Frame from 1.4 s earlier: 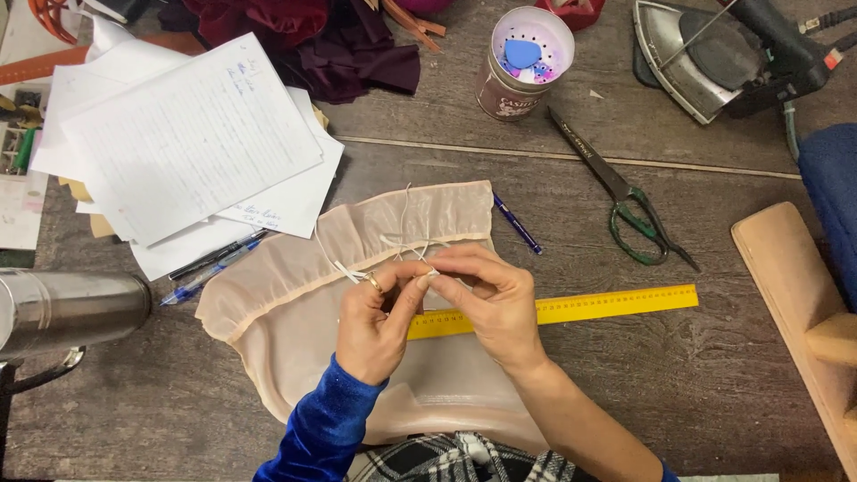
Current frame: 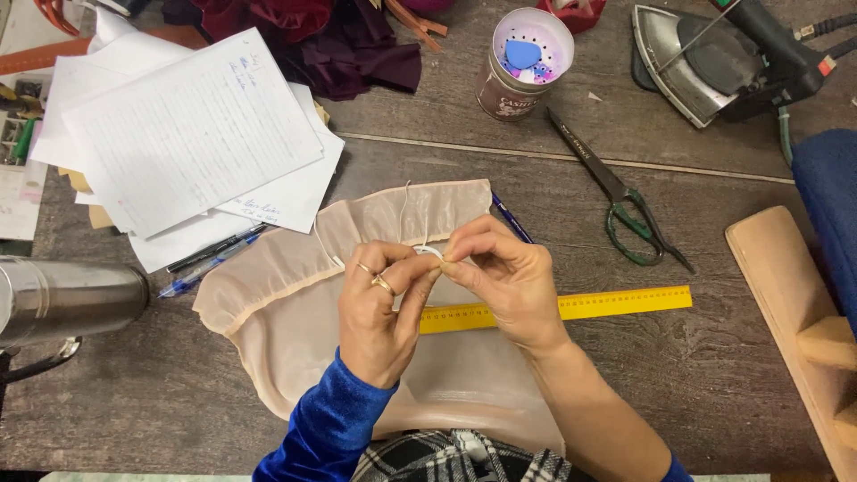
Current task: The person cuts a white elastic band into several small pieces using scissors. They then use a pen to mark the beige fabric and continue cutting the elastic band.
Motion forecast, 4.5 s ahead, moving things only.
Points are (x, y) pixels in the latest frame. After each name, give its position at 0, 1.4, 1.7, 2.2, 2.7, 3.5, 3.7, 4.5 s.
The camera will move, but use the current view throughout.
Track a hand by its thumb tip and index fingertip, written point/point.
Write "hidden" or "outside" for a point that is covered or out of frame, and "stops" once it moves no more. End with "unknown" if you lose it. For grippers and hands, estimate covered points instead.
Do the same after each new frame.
white elastic band strands: (426, 252) (443, 228) (451, 226) (472, 219) (466, 224) (460, 238) (456, 241) (443, 250)
left hand: (433, 268)/(441, 265) (412, 282)/(417, 277) (409, 289)/(412, 285) (401, 296)/(405, 296) (388, 301)/(386, 289) (373, 305)/(373, 296) (362, 295)/(365, 296) (344, 295)/(343, 293)
right hand: (439, 267)/(445, 259) (525, 130)/(529, 122) (539, 129)/(543, 123) (558, 138)/(562, 136) (560, 159)/(565, 154) (567, 189)/(571, 189) (564, 196)/(561, 194) (561, 211)/(559, 209)

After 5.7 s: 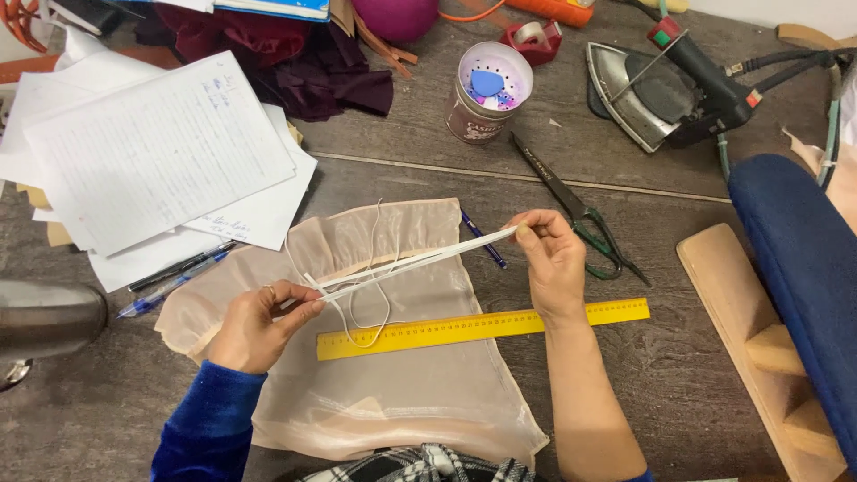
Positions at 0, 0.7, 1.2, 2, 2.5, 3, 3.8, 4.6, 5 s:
white elastic band strands: (412, 264) (413, 265) (396, 277) (420, 289) (432, 284) (431, 277) (407, 273) (433, 281) (438, 283)
left hand: (320, 309)/(317, 298) (323, 310)/(319, 300) (339, 306)/(332, 275) (434, 288)/(437, 282) (436, 286)/(441, 281) (434, 281)/(434, 268) (403, 276)/(416, 276) (421, 285)/(435, 277) (426, 290)/(440, 282)
right hand: (519, 225)/(524, 228) (516, 228)/(520, 229) (468, 258)/(472, 260) (442, 277)/(443, 276) (444, 272)/(446, 273) (446, 270)/(446, 272) (590, 251)/(598, 228) (431, 290)/(442, 285) (434, 289)/(445, 289)

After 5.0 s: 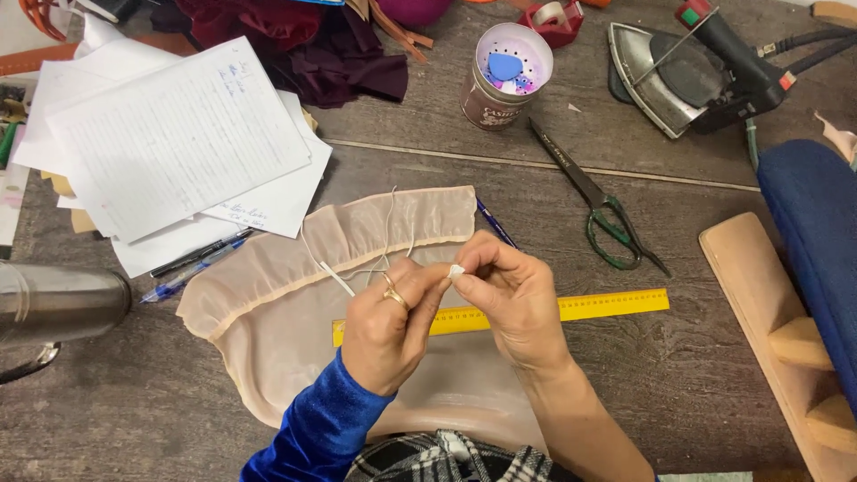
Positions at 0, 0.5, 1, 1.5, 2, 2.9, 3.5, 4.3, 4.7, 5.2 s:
white elastic band strands: (454, 272) (452, 278) (435, 287) (453, 279) (440, 267) (453, 277) (453, 279) (463, 279) stops
left hand: (442, 279)/(456, 271) (440, 282)/(452, 281) (452, 291)/(444, 269) (455, 282)/(446, 281) (447, 288)/(444, 275) (443, 288)/(455, 280) (442, 285)/(454, 286) (455, 286)/(463, 287) (466, 286)/(463, 289) (477, 286)/(472, 244)
right hand: (450, 278)/(461, 277) (455, 284)/(454, 271) (465, 275)/(465, 272) (467, 275)/(469, 273) (461, 276)/(464, 276) (461, 282)/(457, 267) (458, 281)/(455, 271) (468, 278)/(467, 274) (478, 273)/(476, 271) (482, 276)/(481, 274)

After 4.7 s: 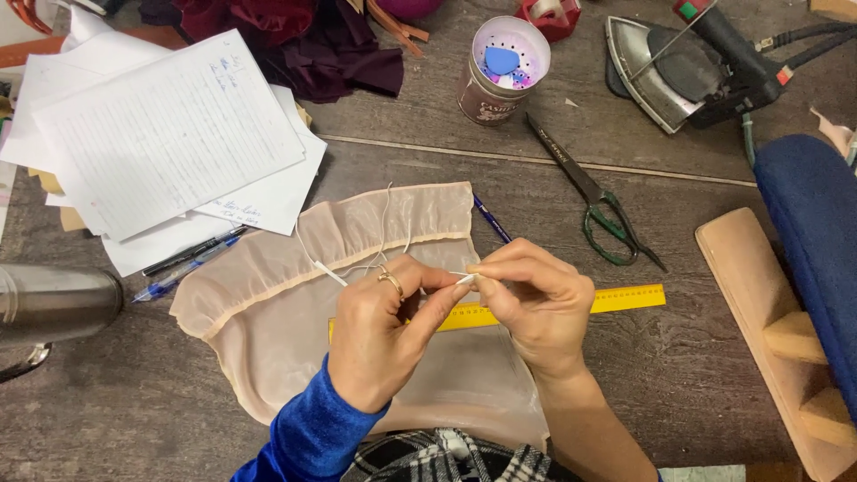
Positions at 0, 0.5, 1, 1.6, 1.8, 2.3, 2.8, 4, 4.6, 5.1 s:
white elastic band strands: (462, 278) (458, 281) (467, 272) (437, 265) (418, 264) (358, 305) (349, 310) (359, 319) (380, 292) (423, 250)
large green-handled scissors: (592, 193) (592, 193) (592, 193) (593, 197) (593, 197) (549, 254) (500, 310) (508, 316) (576, 214) (573, 207)
left hand: (461, 287)/(458, 291) (473, 288)/(468, 245) (460, 278)/(468, 274) (433, 267)/(448, 278) (414, 263)/(430, 274) (368, 249)/(380, 251) (356, 242)/(375, 246) (375, 248)/(392, 253) (390, 254)/(403, 254) (422, 252)/(435, 254)
right hand: (474, 274)/(472, 272) (478, 277)/(477, 275) (476, 270)/(472, 267) (611, 241)/(622, 198) (607, 241)/(616, 194) (541, 294)/(541, 260) (535, 333)/(510, 348) (520, 339)/(524, 348) (574, 247)/(584, 210) (496, 235)/(487, 212)

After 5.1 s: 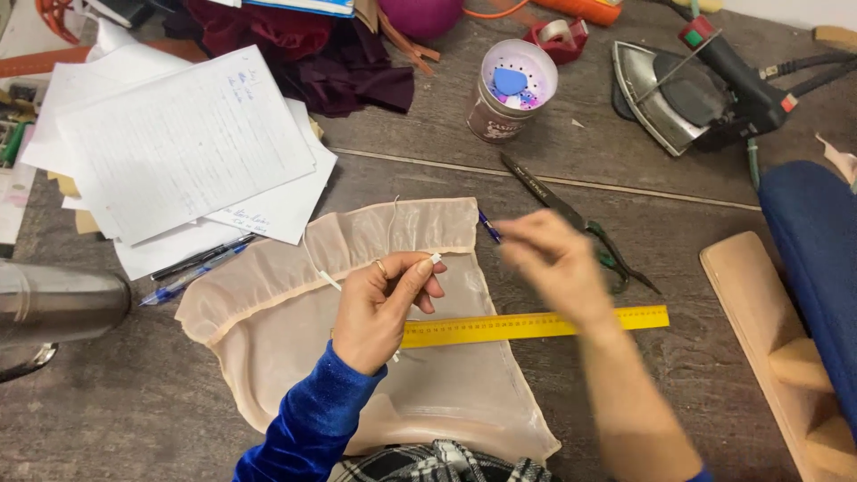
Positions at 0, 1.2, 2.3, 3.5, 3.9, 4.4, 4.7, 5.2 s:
white elastic band strands: (431, 262) (464, 264) (480, 265) (435, 311) (439, 271) (418, 258) (418, 267) (420, 271)
left hand: (429, 264)/(442, 267) (454, 273)/(474, 274) (436, 292)/(451, 301) (425, 313)/(417, 320) (449, 282)/(446, 273) (438, 270)/(448, 271) (427, 265)/(437, 269) (407, 243)/(414, 246)
right hand: (503, 250)/(494, 227) (473, 247)/(470, 253) (537, 225)/(533, 225) (438, 319)/(440, 328) (442, 283)/(433, 290) (442, 298)/(430, 305) (444, 306)/(432, 310) (447, 312)/(439, 320)

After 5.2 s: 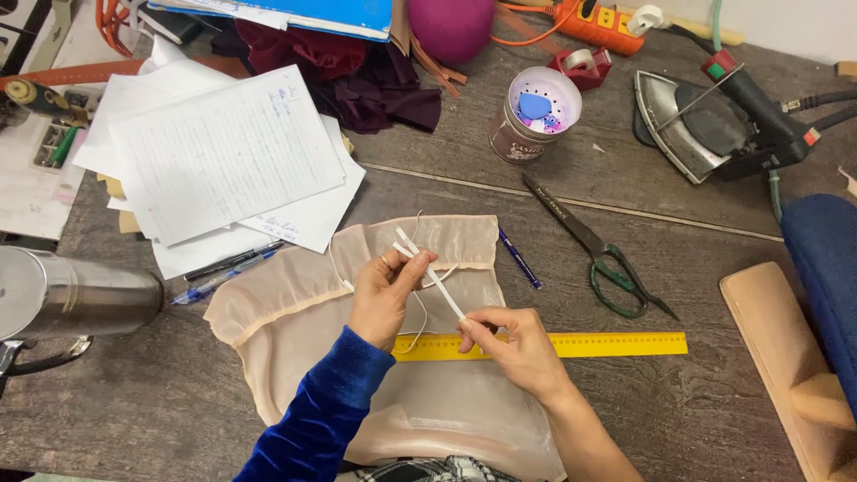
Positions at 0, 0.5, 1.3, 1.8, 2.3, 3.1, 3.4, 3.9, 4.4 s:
white elastic band strands: (437, 281) (437, 283) (428, 286) (419, 289) (415, 290) (417, 296) (417, 296) (419, 294) (404, 288)
large green-handled scissors: (595, 246) (595, 246) (589, 253) (585, 249) (537, 322) (537, 331) (537, 331) (547, 321) (608, 249)
left hand: (425, 254)/(432, 257) (418, 249)/(429, 257) (431, 290)/(433, 295) (421, 295)/(423, 296) (419, 296)/(420, 302) (422, 297)/(425, 304) (422, 298)/(426, 305) (423, 300)/(427, 303) (385, 291)/(393, 300)
right hand: (462, 323)/(454, 330) (460, 324)/(459, 350) (617, 306)/(618, 256) (609, 294)/(607, 244) (542, 329)/(540, 346) (549, 350)/(513, 322) (547, 356)/(531, 353) (539, 345)/(538, 345) (610, 279)/(617, 242)

